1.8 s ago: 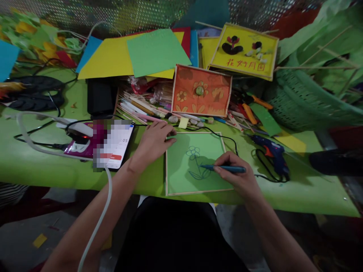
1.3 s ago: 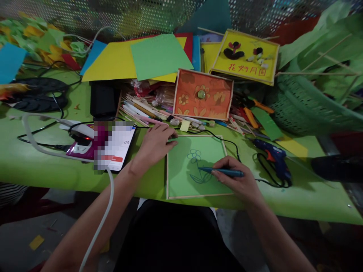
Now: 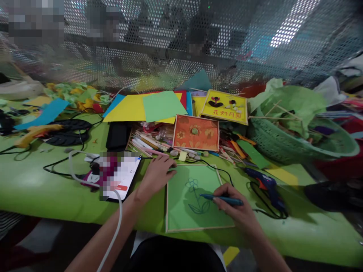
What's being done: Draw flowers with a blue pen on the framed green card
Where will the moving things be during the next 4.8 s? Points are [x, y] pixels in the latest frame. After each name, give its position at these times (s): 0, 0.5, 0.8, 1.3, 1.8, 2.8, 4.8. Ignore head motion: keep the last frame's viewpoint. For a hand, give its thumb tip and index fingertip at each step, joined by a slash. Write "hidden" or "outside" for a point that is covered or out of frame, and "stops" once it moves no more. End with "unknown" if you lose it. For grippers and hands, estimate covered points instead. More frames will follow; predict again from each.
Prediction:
blue pen: [222, 199] [225, 199] [229, 198] [229, 198] [229, 198] [228, 195] [228, 196]
left hand: [173, 171]/[174, 168] [172, 168]/[173, 168] [171, 166]/[173, 166] [169, 164]/[170, 164] [167, 161]/[169, 162] [170, 163]/[172, 164] unknown
right hand: [214, 197]/[215, 198] [218, 196]/[220, 198] [223, 195]/[223, 197] [223, 194]/[222, 196] [223, 195]/[222, 197] [223, 193]/[222, 194] [223, 192]/[222, 195]

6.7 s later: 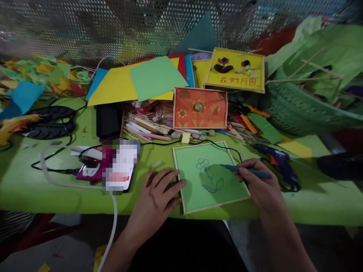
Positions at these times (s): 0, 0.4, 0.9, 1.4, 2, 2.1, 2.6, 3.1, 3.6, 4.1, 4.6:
blue pen: [246, 171] [244, 158] [239, 151] [243, 152] [225, 172] [227, 174] [222, 176] [213, 179] stops
left hand: [178, 195]/[185, 183] [177, 196]/[186, 185] [180, 197]/[187, 184] [182, 198]/[187, 183] [182, 198]/[187, 184] [182, 199]/[187, 184] [185, 201]/[188, 187] [181, 205]/[184, 195] [185, 208]/[186, 196] stops
right hand: [238, 167]/[239, 167] [238, 155]/[236, 153] [231, 148]/[230, 147] [236, 148]/[235, 147] [219, 170]/[217, 168] [219, 171]/[218, 169] [213, 175]/[216, 174] [204, 178]/[206, 179] stops

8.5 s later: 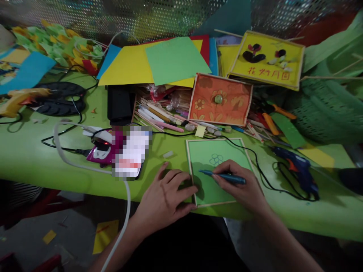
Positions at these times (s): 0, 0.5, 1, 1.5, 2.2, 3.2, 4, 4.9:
blue pen: [223, 176] [225, 175] [225, 178] [223, 175] [225, 179] [224, 171] [234, 167] [221, 171]
right hand: [213, 174]/[215, 176] [216, 173]/[219, 175] [216, 176]/[218, 179] [214, 173]/[215, 174] [216, 176]/[218, 178] [213, 169]/[217, 171] [222, 164]/[225, 165] [212, 169]/[214, 171]

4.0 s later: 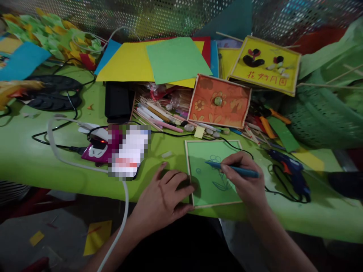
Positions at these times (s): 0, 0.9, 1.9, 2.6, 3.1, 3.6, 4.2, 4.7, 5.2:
blue pen: [231, 168] [219, 172] [222, 171] [220, 172] [219, 172] [225, 173] [224, 173] [225, 176] [224, 176]
right hand: [220, 165]/[223, 166] [210, 170]/[212, 173] [213, 169]/[216, 172] [211, 169]/[213, 172] [211, 170]/[214, 172] [214, 171]/[218, 174] [215, 172]/[218, 175] [214, 174]/[218, 177] [213, 175]/[217, 178]

